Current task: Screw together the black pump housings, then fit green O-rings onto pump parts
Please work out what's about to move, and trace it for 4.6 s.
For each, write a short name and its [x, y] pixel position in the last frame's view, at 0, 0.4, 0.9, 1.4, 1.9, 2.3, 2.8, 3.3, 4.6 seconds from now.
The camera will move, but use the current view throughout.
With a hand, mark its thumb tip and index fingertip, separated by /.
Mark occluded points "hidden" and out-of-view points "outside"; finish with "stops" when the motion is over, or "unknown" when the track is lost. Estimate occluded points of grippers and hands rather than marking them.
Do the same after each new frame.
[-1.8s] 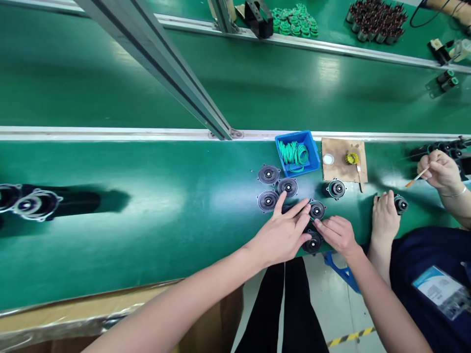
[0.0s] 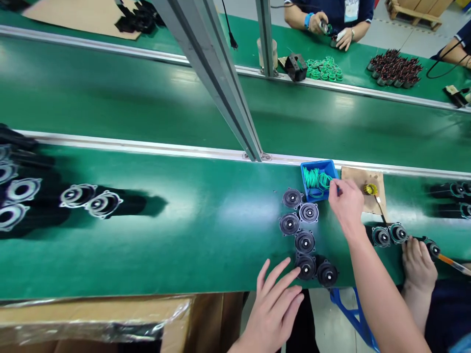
black pump housing: [305, 267] [305, 267] [305, 267] [305, 267] [305, 267] [305, 267] [305, 267] [307, 269] [325, 272]
black pump housing: [327, 275] [327, 275] [327, 275] [331, 272] [329, 272] [330, 270] [332, 273] [388, 266] [400, 264]
green O-ring: [326, 180] [331, 179] [329, 275] [329, 270] [329, 272] [330, 270] [332, 273] hidden [402, 264]
left hand: [296, 292]/[303, 294] [309, 295]/[316, 299] [318, 296]/[318, 304] [317, 288]/[322, 293] [318, 282]/[321, 287] [317, 283]/[325, 285] [313, 288]/[323, 285] [303, 279]/[299, 264] [321, 290]/[320, 273]
right hand: [334, 183]/[331, 183] [340, 181]/[336, 183] [339, 275]/[340, 289] [329, 293]/[331, 260] [332, 284]/[340, 272] [335, 284]/[330, 290] [328, 285]/[338, 272] [369, 256]/[388, 247] [335, 274]/[340, 258]

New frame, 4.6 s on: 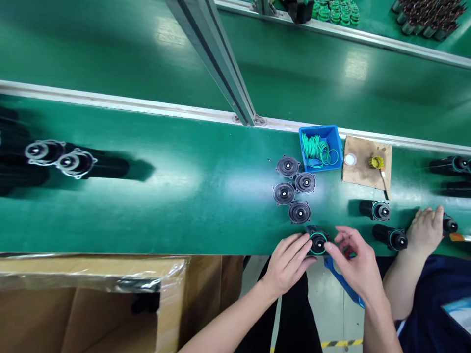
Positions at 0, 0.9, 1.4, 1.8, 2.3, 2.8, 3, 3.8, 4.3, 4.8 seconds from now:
black pump housing: [300, 212] [300, 212] [300, 212] [300, 212] [300, 212] [311, 223] [312, 224] stops
black pump housing: [317, 243] [321, 242] [320, 242] [318, 242] [359, 230] [348, 229] stops
green O-ring: [318, 244] [319, 242] [320, 244] [321, 243] hidden hidden hidden [373, 233] stops
left hand: [312, 259]/[312, 245] [307, 249]/[309, 251] [309, 249]/[312, 247] [306, 252]/[312, 253] [290, 238]/[291, 233] [311, 233]/[299, 219] [312, 233]/[302, 216] [309, 243]/[297, 222] [304, 238]/[305, 222] [300, 233]/[305, 225]
right hand: [327, 246]/[334, 231] [322, 255]/[322, 262] [323, 257]/[322, 263] [324, 262]/[312, 257] [347, 223]/[358, 212] [318, 170]/[317, 171] [319, 168]/[320, 172] [315, 228]/[316, 239] [312, 241]/[312, 218] [315, 237]/[315, 232]

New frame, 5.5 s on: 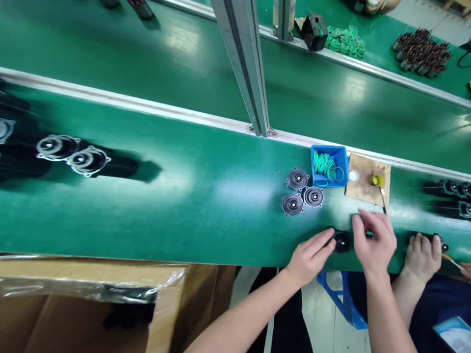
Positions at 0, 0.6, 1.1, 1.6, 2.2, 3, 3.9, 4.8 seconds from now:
black pump housing: [313, 196] [316, 213] [305, 239] [307, 239] [308, 239] [333, 241] [350, 235] [350, 235]
black pump housing: [293, 205] [293, 205] [293, 205] [293, 205] [293, 205] [293, 205] [291, 210] [288, 223]
black pump housing: [341, 240] [359, 245] [359, 245] [359, 245] [359, 245] [359, 244] [394, 227] [394, 227]
black pump housing: [369, 235] [370, 242] [371, 246] [371, 246] [371, 246] [376, 246] [406, 237] [406, 237]
green O-ring: [376, 248] [376, 248] [376, 248] [376, 248] [376, 248] [378, 247] [404, 237] [404, 237]
green O-ring: [341, 240] [361, 247] [361, 247] [361, 247] [361, 247] [361, 245] [394, 228] [394, 228]
green O-ring: hidden [334, 172] [305, 240] [307, 240] [309, 240] [334, 241] hidden [368, 238]
left hand: [329, 253]/[337, 246] [309, 233]/[328, 218] [310, 263]/[297, 232] [304, 253]/[304, 238] [302, 252]/[304, 247] [324, 253]/[332, 245] [294, 221]/[281, 203] [286, 235]/[282, 220]
right hand: [356, 219]/[356, 212] [343, 168]/[343, 167] [317, 230]/[315, 233] [310, 258]/[312, 232] [319, 253]/[313, 252] [346, 248]/[364, 237] [326, 187]/[328, 189] [293, 237]/[292, 215]

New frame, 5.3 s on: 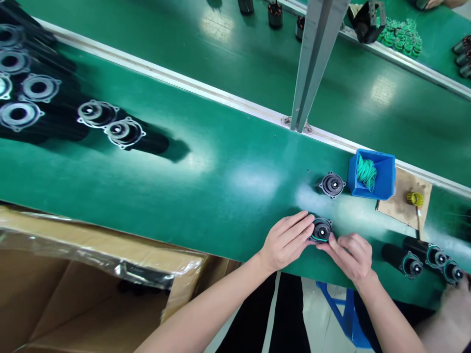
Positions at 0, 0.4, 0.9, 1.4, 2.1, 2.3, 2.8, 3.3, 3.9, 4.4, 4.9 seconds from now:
black pump housing: [333, 184] [333, 184] [333, 184] [329, 210] [316, 237] [316, 238] [316, 237] [316, 236] [323, 239] [359, 266] [359, 266]
black pump housing: [322, 230] [323, 230] [361, 244] [374, 252] stops
black pump housing: hidden hidden hidden hidden hidden hidden [162, 178] [162, 178] [162, 178] [162, 178] [213, 209]
black pump housing: [124, 132] [124, 132] [124, 132] [124, 132] [124, 132] [124, 132] [124, 132] [124, 132] [124, 132] [124, 132] [216, 178]
black pump housing: [96, 114] [96, 114] [96, 114] [96, 114] [96, 114] [96, 114] [96, 114] [96, 114] [96, 114] [96, 114] [204, 163]
green O-ring: [322, 231] [323, 231] [361, 244] [377, 254] stops
green O-ring: hidden hidden [368, 182] [364, 185] [316, 240] [316, 239] [316, 237] [316, 237] [322, 239] [359, 267] [359, 267]
left hand: [315, 243]/[315, 231] [309, 242]/[315, 245] [347, 259]/[353, 257] [326, 223]/[330, 192] [312, 253]/[311, 231] [309, 249]/[314, 235] [308, 245]/[313, 230] [304, 245]/[310, 242] [315, 249]/[318, 244] [282, 243]/[277, 220] [214, 183]/[211, 163]
right hand: [325, 242]/[329, 237] [325, 249]/[319, 248] [371, 185]/[375, 187] [368, 188]/[368, 192] [324, 243]/[331, 227] [321, 255]/[321, 229] [320, 250]/[321, 234] [321, 253]/[317, 258] [335, 259]/[337, 251] unknown

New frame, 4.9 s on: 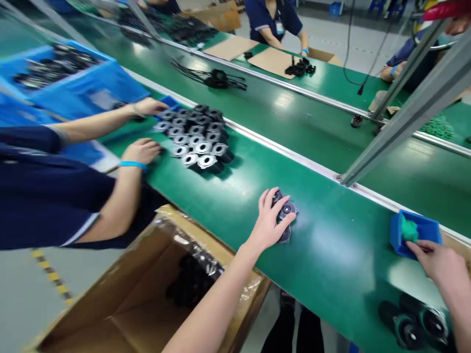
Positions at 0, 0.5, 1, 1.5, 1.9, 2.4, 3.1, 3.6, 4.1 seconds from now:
black pump housing: [406, 329] [406, 329] [406, 329] [406, 329] [406, 329] [406, 329] [406, 329] [416, 316] outside
black pump housing: [433, 325] [433, 325] [433, 325] [433, 325] [433, 325] [433, 325] [433, 325] [440, 306] [453, 302]
black pump housing: [284, 232] [323, 272] [333, 279] [333, 279] [333, 279] [333, 281] [335, 282] [372, 311] [404, 333]
black pump housing: [287, 210] [315, 242] stops
black pump housing: [277, 197] [296, 230] stops
green O-ring: hidden [407, 236] [340, 275] [334, 282] [330, 280] [332, 279] [335, 278] [373, 308] hidden
green O-ring: hidden hidden [340, 281] [331, 279] [294, 262] [289, 252] stops
left hand: [290, 214]/[288, 200] [317, 291]/[314, 271] [331, 297]/[319, 267] [345, 321]/[332, 279] [296, 262]/[295, 267] [331, 297]/[328, 273] [328, 293]/[330, 284] [371, 328]/[367, 317] [387, 338]/[399, 321]
right hand: [403, 240]/[411, 245] [405, 241]/[409, 245] [357, 285]/[357, 296] [340, 287]/[341, 298] [340, 286]/[345, 302] [337, 300]/[335, 269] [341, 304]/[332, 298] [393, 301]/[402, 288] [418, 328]/[410, 307]

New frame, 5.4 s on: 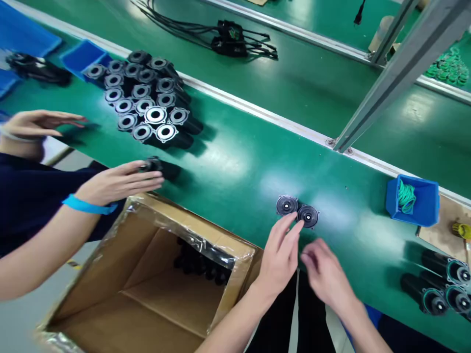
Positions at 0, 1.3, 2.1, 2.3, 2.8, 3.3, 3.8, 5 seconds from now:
black pump housing: [308, 216] [334, 235] [336, 235] [340, 237] [376, 255] stops
black pump housing: [287, 206] [287, 206] [287, 206] [287, 206] [287, 206] [302, 223] [301, 225] [307, 225]
green O-ring: hidden [335, 237] [336, 235] [340, 237] [377, 256] stops
green O-ring: hidden hidden hidden hidden [403, 203] [360, 212] [299, 225] [305, 225]
left hand: [296, 236]/[304, 221] [329, 247]/[328, 231] [325, 240]/[332, 236] [336, 249]/[336, 238] [294, 220]/[265, 202] [309, 239]/[290, 217] [301, 238]/[293, 221] [300, 233]/[298, 233]
right hand: [305, 252]/[303, 259] [338, 244]/[338, 226] [340, 258]/[329, 250] [357, 247]/[353, 244] [402, 211]/[407, 214] unknown

